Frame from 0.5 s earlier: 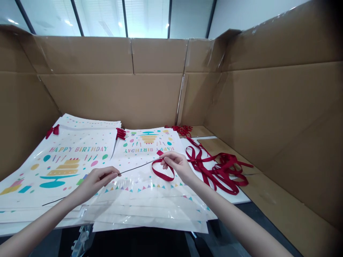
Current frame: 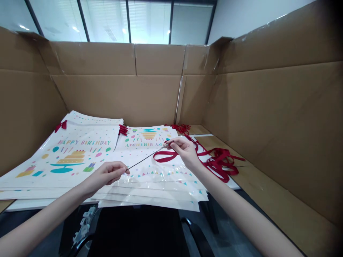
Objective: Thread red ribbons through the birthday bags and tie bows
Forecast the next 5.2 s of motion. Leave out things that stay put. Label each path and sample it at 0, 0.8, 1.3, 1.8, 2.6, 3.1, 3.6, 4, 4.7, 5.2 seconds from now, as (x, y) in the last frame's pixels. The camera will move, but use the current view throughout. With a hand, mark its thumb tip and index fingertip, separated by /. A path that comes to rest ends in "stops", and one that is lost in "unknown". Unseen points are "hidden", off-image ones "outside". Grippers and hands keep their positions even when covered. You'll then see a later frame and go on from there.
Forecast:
thin black threading wire: (128, 169) (197, 162) (198, 184) (217, 221) (218, 235) (221, 242) (218, 239) (219, 243) (228, 247) (252, 239)
long red ribbon: (163, 158) (213, 143) (202, 185) (206, 195) (204, 197) (203, 199) (203, 200) (203, 200) (205, 200) (203, 196)
left hand: (128, 168)/(128, 176) (158, 174)/(158, 164) (152, 186)/(154, 176) (184, 172)/(183, 164) (183, 169)/(184, 165) (181, 168)/(183, 165) (184, 171)/(183, 169) stops
right hand: (170, 143)/(167, 143) (206, 104)/(209, 110) (195, 150)/(204, 150) (189, 171)/(195, 170) (193, 168)/(197, 171) (192, 169)/(197, 172) (190, 170)/(194, 172) (189, 172)/(193, 173) (192, 171)/(197, 173) (185, 168)/(190, 168)

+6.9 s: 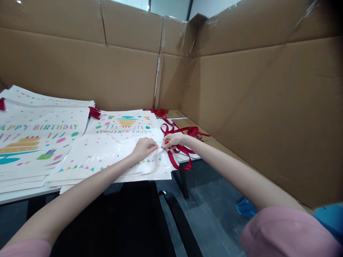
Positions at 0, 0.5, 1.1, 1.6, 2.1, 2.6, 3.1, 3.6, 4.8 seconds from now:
thin black threading wire: hidden hidden (236, 168) (226, 156) (218, 147) (206, 151) (197, 155) (186, 148) (176, 151)
long red ribbon: (175, 165) (175, 165) (177, 166) (180, 165) (181, 163) (181, 163) (180, 162) (177, 147) (174, 147)
right hand: (161, 149)/(165, 148) (160, 150)/(164, 148) (161, 152)/(165, 148) (162, 148)/(171, 153) (163, 147)/(171, 149) (162, 146)/(167, 150) (166, 146)/(177, 153) (183, 150)/(188, 150) (196, 152)/(196, 155)

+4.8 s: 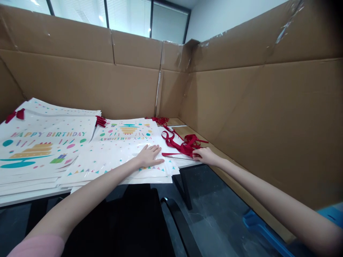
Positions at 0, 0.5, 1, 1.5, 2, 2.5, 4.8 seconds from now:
right hand: (195, 158)/(195, 160) (195, 158)/(194, 160) (172, 154)/(172, 155) (173, 153)/(171, 154) (179, 155)/(182, 157) (177, 155)/(174, 155) (152, 154)/(152, 147)

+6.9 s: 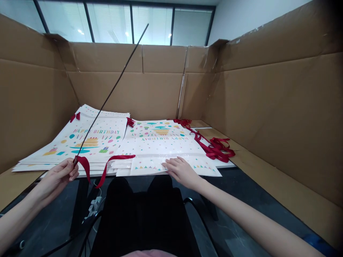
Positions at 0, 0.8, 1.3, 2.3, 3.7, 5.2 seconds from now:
thin black threading wire: (110, 94) (89, 73) (112, 92) (156, 89) (130, 106) (103, 128)
long red ribbon: (103, 177) (94, 147) (116, 141) (121, 141) (120, 138) (116, 147)
white plastic birthday bag: (167, 148) (173, 178) (173, 168) (176, 171) stops
left hand: (78, 164)/(71, 171) (75, 150)/(66, 158) (105, 135)/(100, 141) (132, 139)/(132, 145) (104, 136)/(105, 136) (127, 134)/(127, 137)
right hand: (169, 170)/(162, 166) (165, 117)/(166, 120) (149, 139)/(147, 139) (131, 138)/(132, 141) (137, 141)/(140, 142) (130, 142)/(129, 138)

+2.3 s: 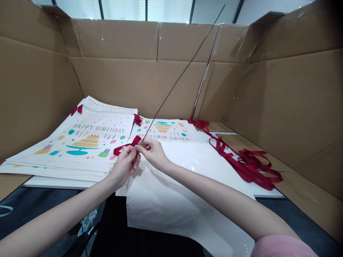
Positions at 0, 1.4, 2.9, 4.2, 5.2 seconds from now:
thin black threading wire: (180, 77) (138, 101) (102, 127) (115, 130) (115, 133)
long red ribbon: (123, 148) (122, 141) (118, 153) (121, 151) (120, 152)
left hand: (138, 147)/(138, 154) (104, 136)/(105, 136) (132, 136)/(132, 140) (141, 144)/(136, 148) (141, 143)/(134, 148)
right hand: (136, 145)/(138, 149) (144, 147)/(148, 149) (135, 147)/(134, 142) (145, 149)/(143, 150) (145, 148)/(146, 150)

